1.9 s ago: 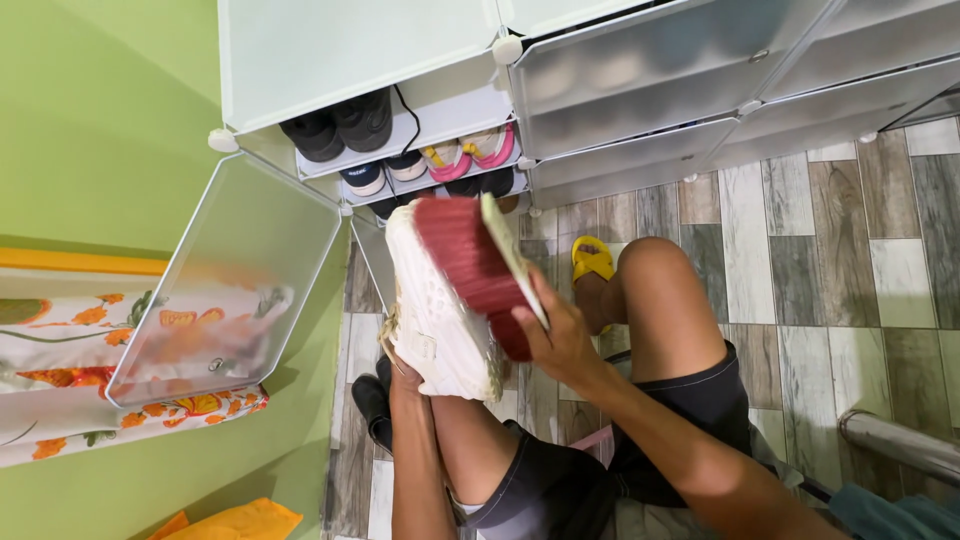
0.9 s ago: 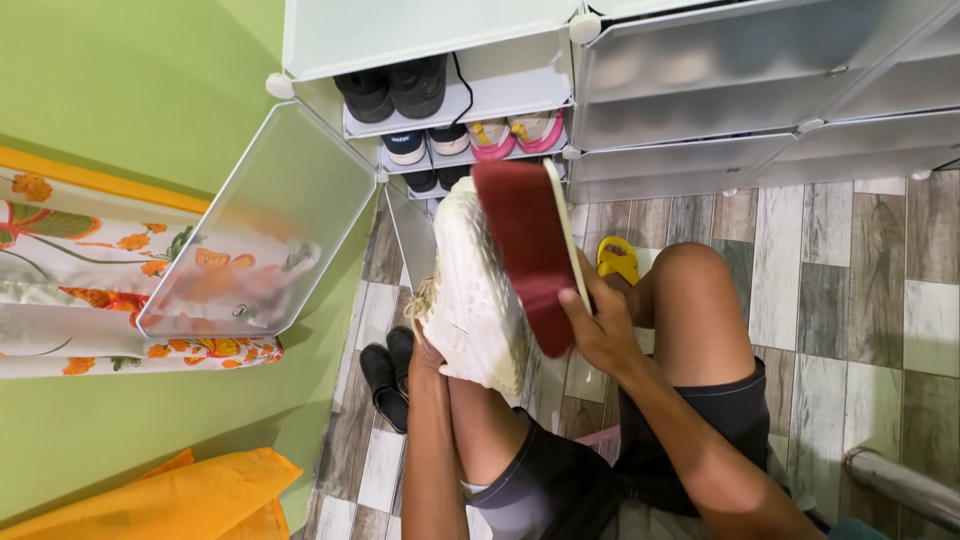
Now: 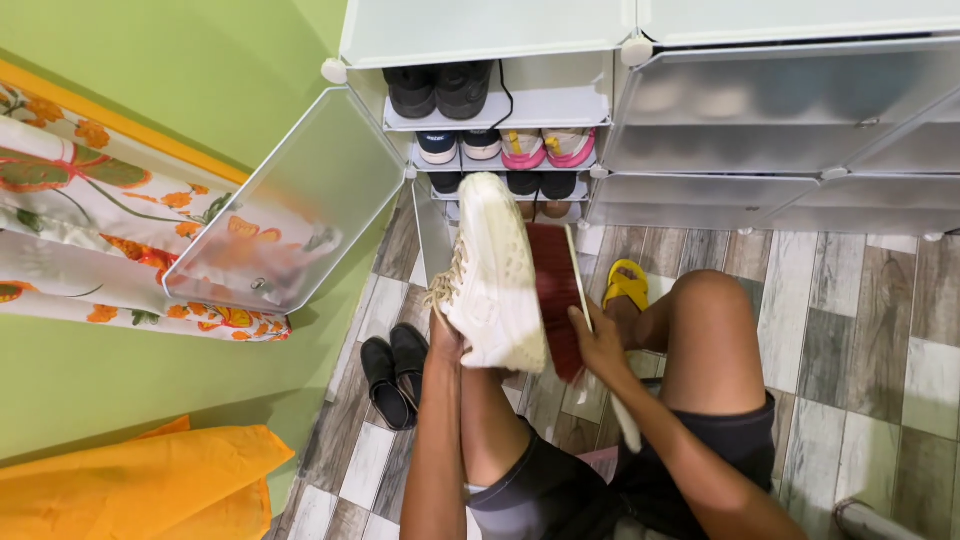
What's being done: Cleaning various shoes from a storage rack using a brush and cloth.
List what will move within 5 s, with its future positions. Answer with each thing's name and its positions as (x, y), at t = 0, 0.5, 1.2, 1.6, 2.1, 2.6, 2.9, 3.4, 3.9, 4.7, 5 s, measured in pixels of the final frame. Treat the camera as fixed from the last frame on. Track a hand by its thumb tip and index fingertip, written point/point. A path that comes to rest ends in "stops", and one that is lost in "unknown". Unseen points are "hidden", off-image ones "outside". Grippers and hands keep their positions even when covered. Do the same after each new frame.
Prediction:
red-bristled hand brush: (567, 305) (550, 296) (549, 319) (541, 174) (542, 198) (567, 187) (481, 294) (604, 139) (588, 138) (564, 184) (550, 149)
pair of white sneakers: (492, 274) (470, 252) (460, 234) (472, 244) (487, 257) (514, 254) (510, 237) (486, 239) (492, 224) (470, 233) (468, 237)
left hand: (452, 284)/(472, 270) (438, 278)/(454, 262) (447, 281)/(454, 265) (499, 284)/(490, 279) (511, 296)/(509, 289) (529, 292)/(538, 288) (477, 284)/(477, 266) (509, 283)/(500, 266) (514, 276)/(508, 279) (501, 280)/(494, 270) (492, 277)/(482, 266)
right hand: (568, 307)/(570, 291) (556, 318)/(561, 285) (547, 362)/(570, 317) (559, 230)/(582, 176) (575, 250)/(562, 202) (581, 217)/(555, 193) (525, 312)/(486, 285) (608, 177)/(628, 188) (603, 203)/(609, 158) (601, 229)/(598, 196) (576, 208)/(586, 148)

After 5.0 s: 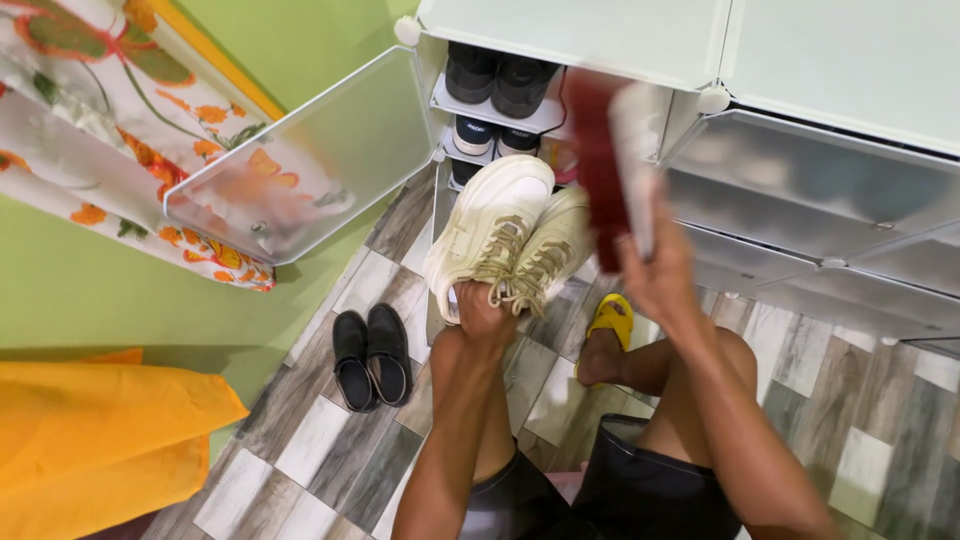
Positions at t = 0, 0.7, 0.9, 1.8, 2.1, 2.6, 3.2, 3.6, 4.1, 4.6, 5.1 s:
red-bristled hand brush: (618, 172) (821, 140) (825, 124) (791, 118) (771, 123) (671, 129) (514, 194) (446, 301) (554, 218) (626, 258) outside
pair of white sneakers: (506, 237) (605, 164) (625, 159) (619, 110) stops
translucent rack door: (307, 162) (307, 162) (307, 162) (307, 162) (307, 162) (307, 162) (307, 162) (307, 162) (320, 168) (419, 173) (622, 130)
translucent rack door: (441, 202) (441, 202) (441, 202) (441, 202) (441, 202) (441, 202) (441, 202) (472, 232) (519, 201) stops
left hand: (520, 282)/(511, 268) (572, 166)/(572, 158) (615, 120)/(602, 126) (659, 167)/(584, 121) (652, 157)/(580, 113) (518, 235)/(483, 193) (366, 347)/(338, 328) (330, 362)/(290, 338) (327, 261)/(284, 215) (376, 276)/(353, 250) (680, 320)/(677, 256)
right hand: (626, 235)/(657, 180) (760, 187)/(834, 171) (764, 180)/(836, 159) (751, 188)/(822, 157) (740, 184)/(801, 156) (671, 193)/(721, 147) (539, 248)/(547, 193) (476, 323)/(451, 295) (578, 250)/(567, 218) (629, 300)/(644, 254) (925, 433)/outside

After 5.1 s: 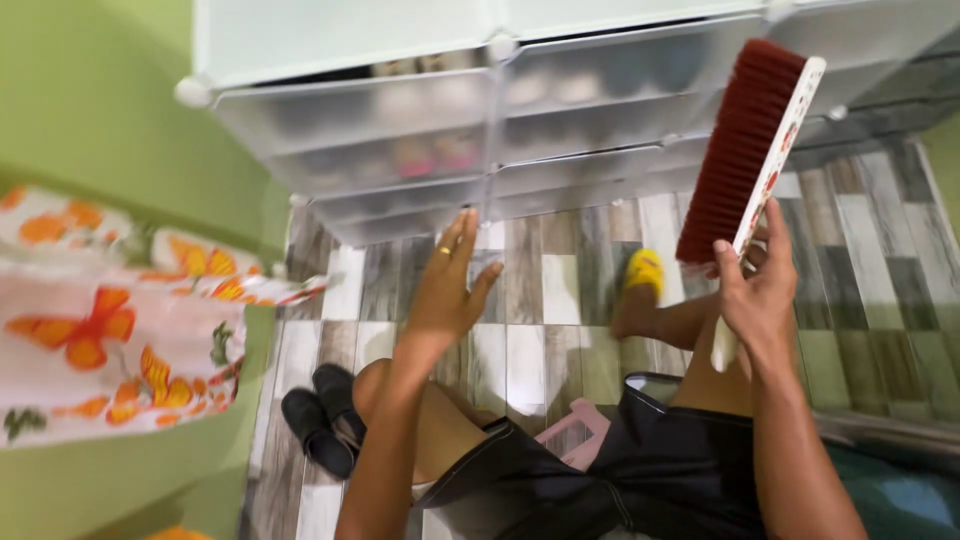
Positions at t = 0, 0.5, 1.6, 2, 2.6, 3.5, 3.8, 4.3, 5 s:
red-bristled hand brush: (750, 168) (812, 154) (630, 168) (609, 199) (578, 195) (410, 325) (371, 339) (348, 333) (341, 273)
translucent rack door: (607, 98) (593, 96) (430, 215) (364, 188) (396, 222) stops
translucent rack door: (578, 183) (578, 183) (578, 183) (578, 183) (546, 181) (414, 263) (422, 260) (398, 290) (433, 267)
pair of black leather loafers: (322, 420) (322, 420) (322, 420) (322, 420) (322, 420) (322, 420) (312, 445) (315, 429) (154, 433)
left hand: (502, 264)/(473, 211) (607, 114)/(605, 53) (410, 193)/(432, 155) (339, 215)/(359, 143) (434, 222)/(414, 171) (237, 463)/(225, 451) (355, 450)/(337, 467) (324, 446)/(319, 450) (223, 500)/(174, 494)
right hand: (719, 248)/(773, 201) (765, 217)/(824, 189) (640, 219)/(665, 175) (617, 202)/(609, 182) (571, 199)/(570, 180) (413, 327)/(399, 314) (391, 337)/(379, 325) (382, 335)/(355, 314) (382, 309)/(375, 281)

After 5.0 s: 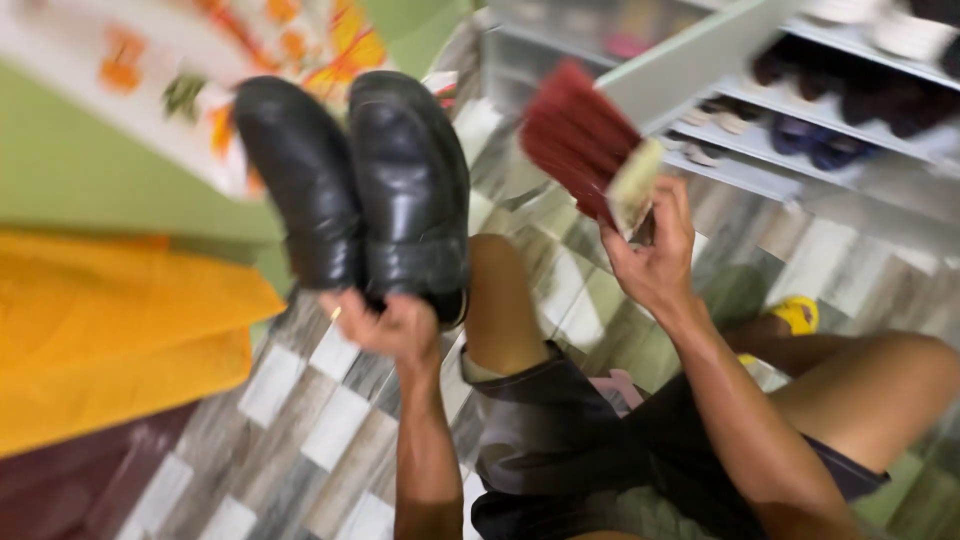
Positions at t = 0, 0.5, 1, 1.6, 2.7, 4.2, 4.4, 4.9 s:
red-bristled hand brush: (597, 158) outside (851, 338) (818, 294) (823, 194) (719, 198) (703, 214) (725, 222)
translucent rack door: (615, 203) (673, 204) stops
pair of black leather loafers: (360, 195) (843, 264) (732, 320) (703, 324) stops
pair of teal shoes: outside outside outside outside hidden (828, 217) stops
pair of black sneakers with thick white soles: (878, 23) (878, 23) (878, 23) (878, 23) (878, 23) hidden (941, 171) (745, 328)
left hand: (386, 292)/(354, 259) (777, 274)/(812, 235) (738, 321)/(732, 310) (799, 321)/(780, 282) (793, 210)/(839, 164) (716, 222)/(711, 190) (706, 231)/(699, 206) (714, 238)/(723, 212)
right hand: (604, 217)/(629, 187) (945, 321)/outside (818, 369)/(841, 366) (787, 330)/(807, 323) unknown

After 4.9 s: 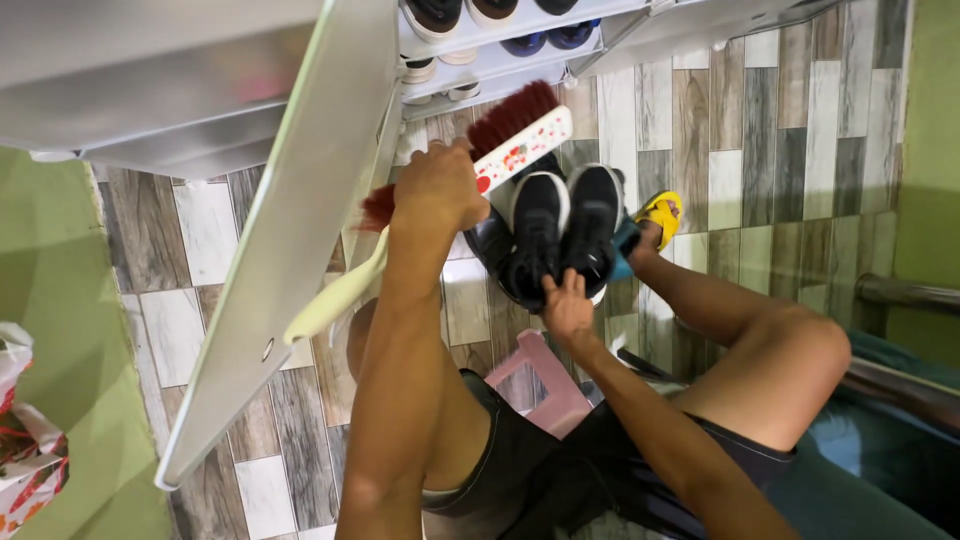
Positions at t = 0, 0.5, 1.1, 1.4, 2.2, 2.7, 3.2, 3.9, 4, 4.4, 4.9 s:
red-bristled hand brush: (468, 172) (469, 162) (444, 149) (449, 151) (465, 152) (463, 151) (434, 140) (420, 158) (418, 156) (424, 162) (483, 157)
pair of black sneakers with thick white soles: (564, 233) (500, 258) (474, 255) stops
pair of dark leather shoes with white sole edges: (462, 12) (462, 12) (480, 30) (533, 57) (488, 213) stops
pair of brown leather loafers: (558, 4) (558, 4) (558, 4) (558, 4) (558, 4) (587, 17) (556, 216) (534, 212) stops
pair of purple and black sneakers: (547, 37) (547, 37) (547, 37) (547, 37) (547, 37) (547, 37) (547, 37) (541, 39) (537, 42) (536, 53) (618, 158)
left hand: (469, 203)/(459, 158) (472, 197)/(456, 154) (450, 181)/(422, 145) (454, 186)/(427, 148) (472, 194)/(446, 158) (467, 197)/(441, 156) (436, 184)/(410, 157) (433, 195)/(384, 149) (435, 197)/(382, 145) (440, 196)/(393, 151) (498, 188)/(465, 153)
right hand: (543, 308)/(548, 280) (517, 298)/(505, 284) (504, 63)/(500, 18) (510, 130)/(533, 80) (581, 139)/(618, 102) (560, 58)/(592, 16) (528, 298)/(551, 281) (532, 78)/(560, 24) (533, 75)/(549, 26) (525, 85)/(547, 41) (641, 192)/(658, 165)

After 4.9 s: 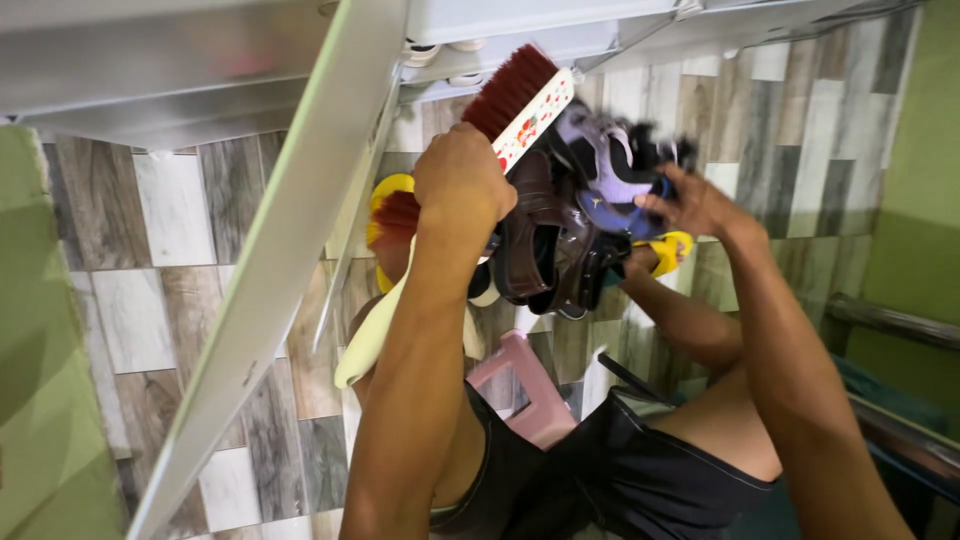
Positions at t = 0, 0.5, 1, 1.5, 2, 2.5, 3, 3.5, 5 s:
red-bristled hand brush: (483, 158) (410, 139) (401, 130) (419, 131) (417, 124) (451, 126) (447, 136) (421, 98) (473, 248)
pair of black sneakers with thick white soles: (480, 293) (480, 293) (480, 293) (480, 293) (480, 293) (480, 293) (480, 293) (480, 293) (570, 245)
pair of purple and black sneakers: (622, 168) (635, 133) (589, 53) stops
pair of grey and beige sneakers: (442, 52) (477, 74) (506, 93) (532, 110) (609, 159) stops
pair of dark sneakers with white heels: (454, 81) hidden hidden hidden hidden hidden hidden (488, 94) hidden
left hand: (497, 192)/(464, 152) (422, 180)/(391, 158) (404, 171)/(361, 137) (422, 174)/(384, 133) (420, 171)/(387, 139) (425, 164)/(397, 125) (418, 166)/(380, 125) (426, 147)/(379, 105) (479, 213)/(480, 231)
right hand: (636, 199)/(653, 172) (595, 155)/(628, 128) (426, 56)/(427, 39) (527, 193)/(545, 170) (604, 216)/(626, 188) (446, 139)/(456, 107) (443, 143)/(444, 125) (461, 150)/(476, 130) (544, 289)/(545, 272)

